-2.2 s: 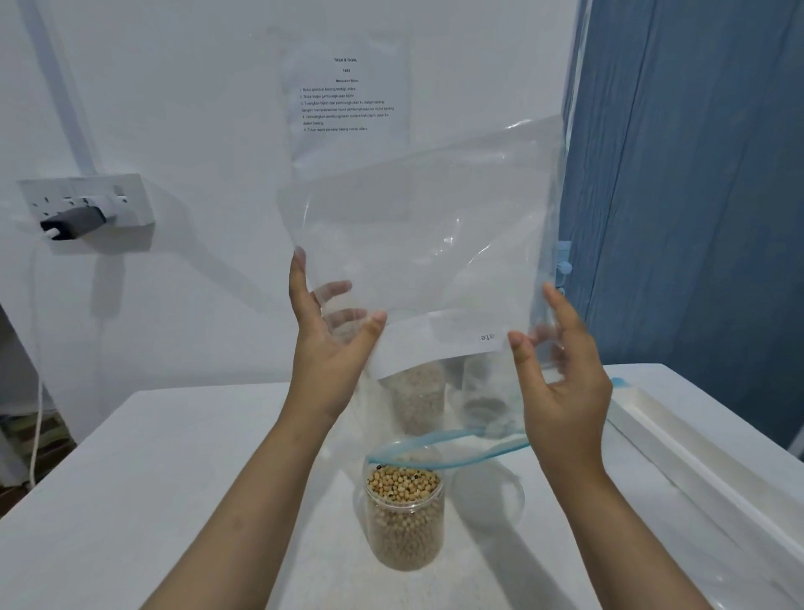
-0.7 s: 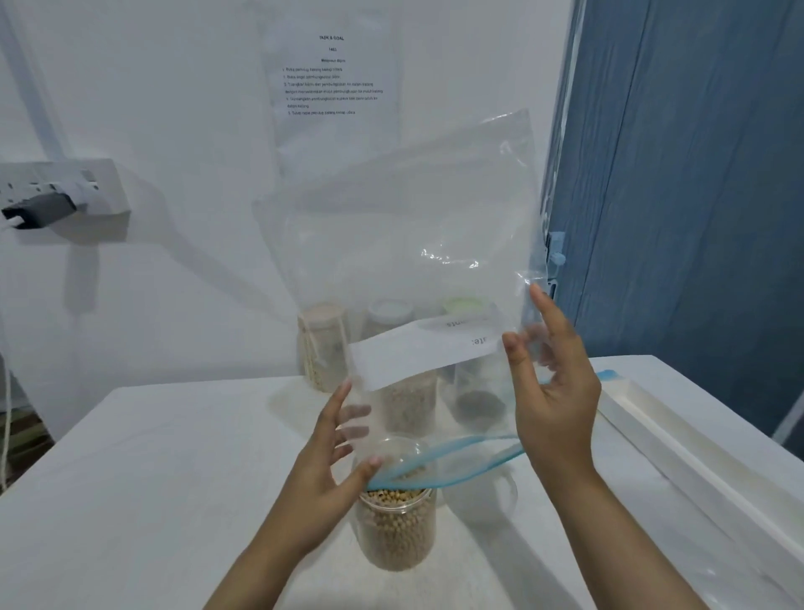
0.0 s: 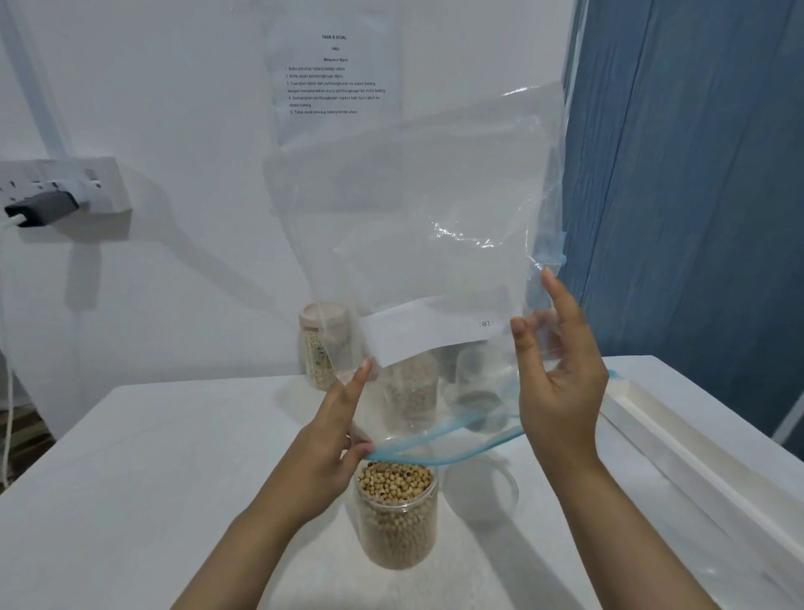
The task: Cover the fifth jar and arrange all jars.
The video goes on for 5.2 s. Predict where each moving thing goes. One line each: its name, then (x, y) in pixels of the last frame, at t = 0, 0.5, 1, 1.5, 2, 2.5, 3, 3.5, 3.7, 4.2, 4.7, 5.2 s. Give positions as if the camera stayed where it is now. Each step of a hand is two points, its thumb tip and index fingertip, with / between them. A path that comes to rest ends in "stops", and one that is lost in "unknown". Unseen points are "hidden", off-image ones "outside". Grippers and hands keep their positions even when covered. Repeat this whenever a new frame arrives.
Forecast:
clear zip bag with blue seal: (425, 283) (420, 279) (442, 302) (484, 382) (637, 414) (658, 472) (637, 481) (643, 479) (631, 473) (634, 478) (622, 479) (622, 479)
long white tray: (703, 472) (703, 472) (703, 472) (703, 472) (703, 472) (703, 472) (703, 472) outside outside outside (768, 499) (721, 482)
left hand: (370, 441)/(369, 363) (377, 448)/(366, 363) (361, 408)/(353, 362) (349, 381)/(343, 361) (507, 318)/(469, 269) (601, 434)/(553, 404) (566, 449)/(534, 429) (574, 456)/(543, 432) (572, 455)/(539, 433) (579, 446)/(537, 426) (627, 479)/(582, 456) (633, 491)/(589, 455)
right hand: (518, 322)/(547, 275) (514, 320)/(552, 270) (516, 336)/(558, 274) (580, 418)/(566, 341) (715, 306)/(737, 262) (717, 387)/(730, 377) (703, 437)/(692, 439) (719, 429)/(706, 414) (726, 412)/(719, 398) (793, 342)/(774, 318) (691, 464)/(658, 424) (689, 462)/(663, 411)

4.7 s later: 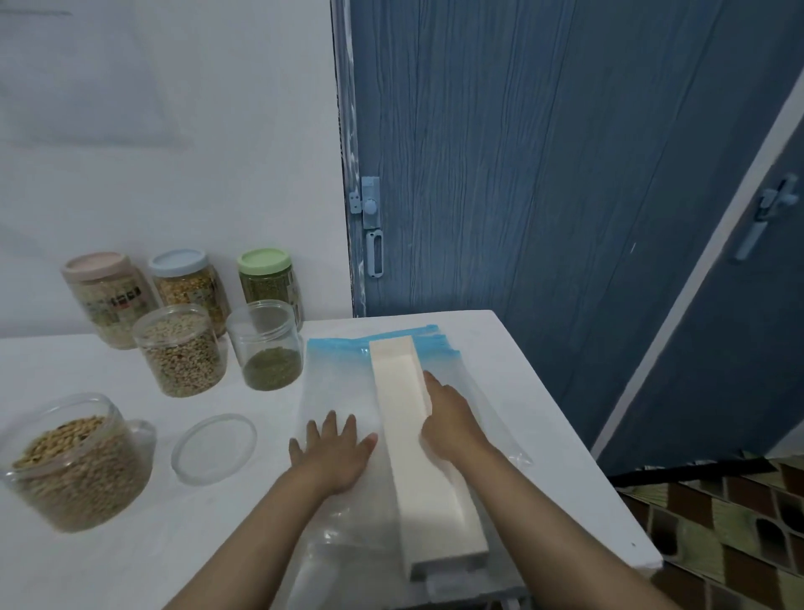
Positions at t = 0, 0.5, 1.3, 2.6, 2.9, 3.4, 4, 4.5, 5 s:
long white tray: (423, 453) (436, 435) (474, 406) stops
clear jar of soybeans: (75, 465) (75, 465) (75, 465) (34, 469) (35, 473) (32, 474) (41, 474) (22, 477) (17, 476)
clear round lid: (214, 449) (214, 449) (214, 449) (94, 422) (89, 430) (86, 430) (87, 431) (71, 434) (61, 434)
left hand: (369, 433)/(349, 411) (373, 444)/(350, 410) (146, 384)/(151, 354) (11, 413)/(43, 389) (21, 425)/(41, 394) outside/(25, 394) (6, 421)/(70, 404) (19, 408)/(60, 406) outside/(50, 420)
right hand: (431, 417)/(421, 378) (442, 415)/(439, 365) (243, 384)/(252, 354) (99, 395)/(105, 377) (98, 395)/(80, 382) (127, 394)/(114, 399) (120, 376)/(78, 394) (111, 385)/(94, 378) (83, 410)/(113, 396)

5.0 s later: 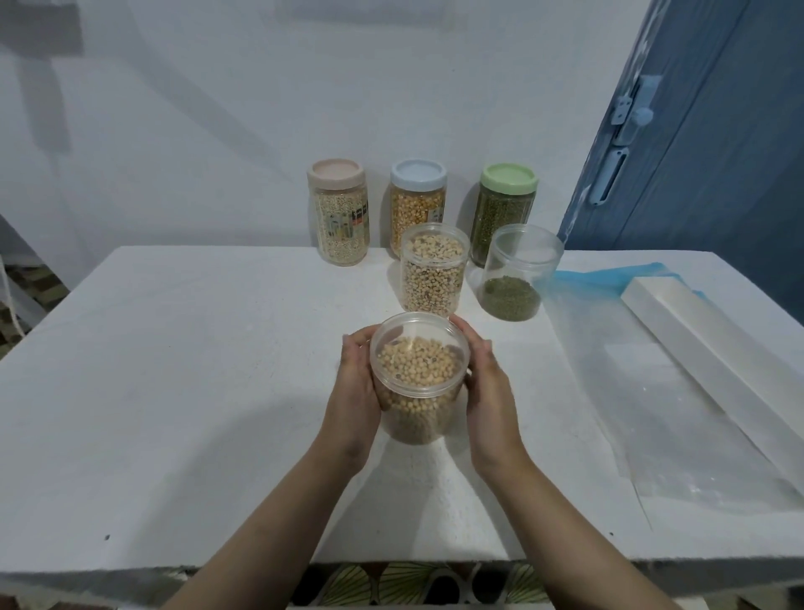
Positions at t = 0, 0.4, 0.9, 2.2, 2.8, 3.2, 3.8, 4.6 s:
clear jar of soybeans: (418, 390) (418, 391) (419, 392) (354, 327) (329, 258) (329, 258) (329, 258) (353, 272)
clear round lid: (420, 351) (418, 350) (419, 352) (350, 292) (330, 236) (330, 236) (330, 236) (352, 244)
left hand: (353, 333)/(397, 335) (388, 332)/(389, 327) (371, 326)/(397, 315) (335, 285)/(336, 267) (342, 205)/(333, 163) (342, 210)/(344, 175) (422, 197)/(425, 167) (367, 255)/(356, 247)
right hand: (480, 332)/(446, 317) (435, 329)/(418, 318) (467, 318)/(439, 323) (383, 271)/(368, 265) (382, 177)/(380, 150) (417, 203)/(414, 171) (501, 189)/(479, 173) (412, 252)/(417, 228)

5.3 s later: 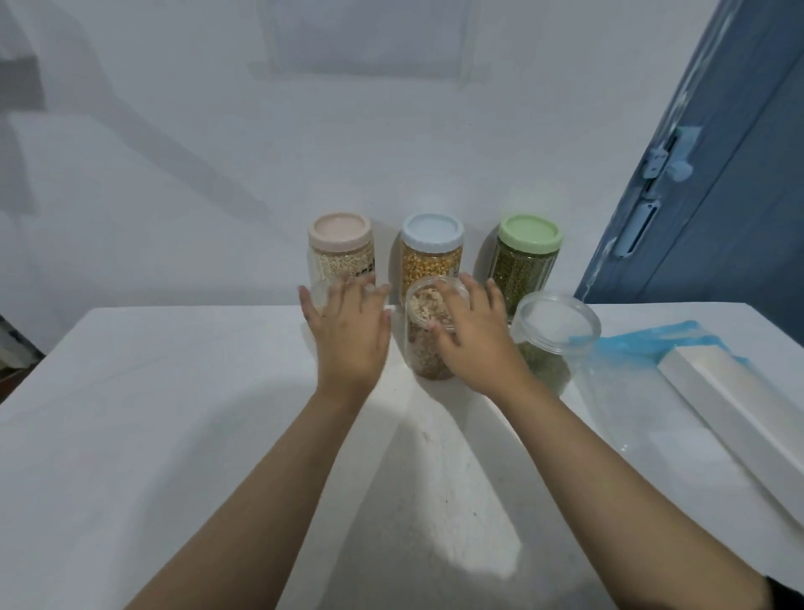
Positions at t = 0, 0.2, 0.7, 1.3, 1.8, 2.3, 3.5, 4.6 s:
clear zip bag with blue seal: (672, 421) (672, 421) (672, 421) (672, 421) (672, 421) (689, 459) (689, 454) (704, 463)
stack of clear zip bags: hidden hidden hidden (755, 466) (755, 466) (755, 466) (737, 450) (746, 453)
long white tray: (741, 415) (741, 415) (741, 415) (741, 415) (795, 481) outside outside outside
clear jar with a little green grain: (550, 340) (548, 341) (526, 326) stops
left hand: (384, 307)/(382, 291) (454, 323)/(449, 296) (460, 327)/(455, 299) (604, 427)/(594, 387) (715, 472)/(650, 432) (696, 465)/(637, 423) (643, 481)/(611, 429) (656, 496)/(619, 441)
right hand: (432, 318)/(437, 276) (503, 320)/(511, 283) (521, 336)/(511, 297) (681, 414)/(683, 369) outside/(773, 468) outside outside outside

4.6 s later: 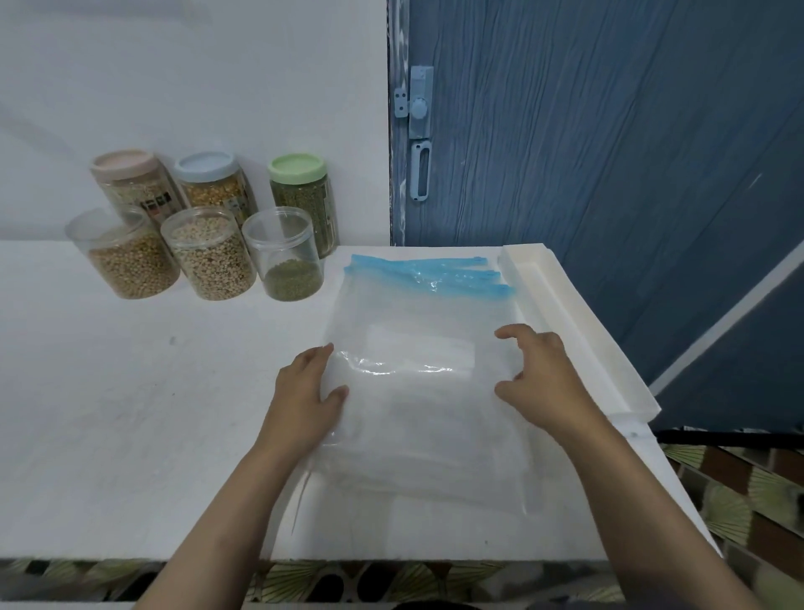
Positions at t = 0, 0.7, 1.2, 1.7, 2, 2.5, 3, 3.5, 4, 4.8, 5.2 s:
clear zip bag with blue seal: (421, 371) (420, 340) (415, 346) (415, 347) (418, 350) (408, 345) (391, 313) (408, 307) (406, 328) (407, 336) (400, 330)
stack of clear zip bags: (421, 352) (420, 346) (415, 350) (419, 350) (417, 352) (407, 349) (388, 315) (406, 309) (404, 329) (406, 335) (398, 329)
left hand: (339, 387)/(328, 344) (334, 372)/(322, 332) (355, 367)/(338, 345) (399, 396)/(374, 354) (379, 402)/(376, 366) (340, 441)/(352, 398) (319, 314)/(315, 306) (323, 290)/(286, 234) (333, 313)/(322, 285) (379, 315)/(367, 284) (339, 380)/(348, 324)
right hand: (505, 383)/(495, 331) (508, 299)/(492, 273) (497, 343)/(488, 330) (439, 380)/(438, 351) (468, 377)/(473, 350) (463, 379)/(470, 359) (470, 337)/(498, 282) (495, 286)/(541, 239) (471, 293)/(495, 263) (429, 306)/(429, 283) (432, 305)/(433, 278)

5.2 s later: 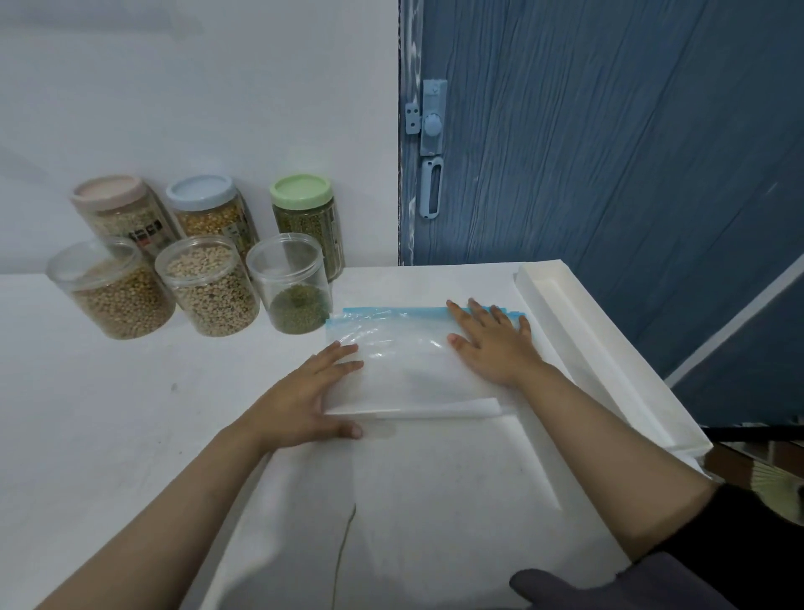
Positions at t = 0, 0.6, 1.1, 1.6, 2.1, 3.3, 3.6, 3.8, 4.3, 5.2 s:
clear zip bag with blue seal: (421, 362) (426, 354) (434, 365) (440, 367) (443, 372) (406, 423) (408, 434) (410, 435) (420, 399) (429, 320)
stack of clear zip bags: (421, 362) (426, 354) (434, 365) (440, 367) (443, 372) (406, 423) (408, 434) (410, 435) (420, 399) (429, 320)
long white tray: (603, 356) (603, 356) (603, 356) (603, 356) (603, 356) (442, 323) (435, 326) stops
left hand: (366, 427)/(366, 360) (358, 334)/(348, 341) (411, 332)/(406, 309) (420, 339)/(415, 324) (425, 338)/(408, 341) (379, 396)/(371, 369) (386, 402)/(370, 366) (384, 403)/(374, 380) (389, 380)/(379, 347) (397, 286)/(404, 272)
right hand: (453, 333)/(451, 302) (475, 366)/(481, 365) (458, 344)/(467, 318) (465, 349)/(465, 320) (468, 340)/(469, 334) (422, 326)/(414, 314) (402, 417)/(422, 372) (402, 426)/(426, 380) (407, 394)/(431, 332) (454, 285)/(453, 256)

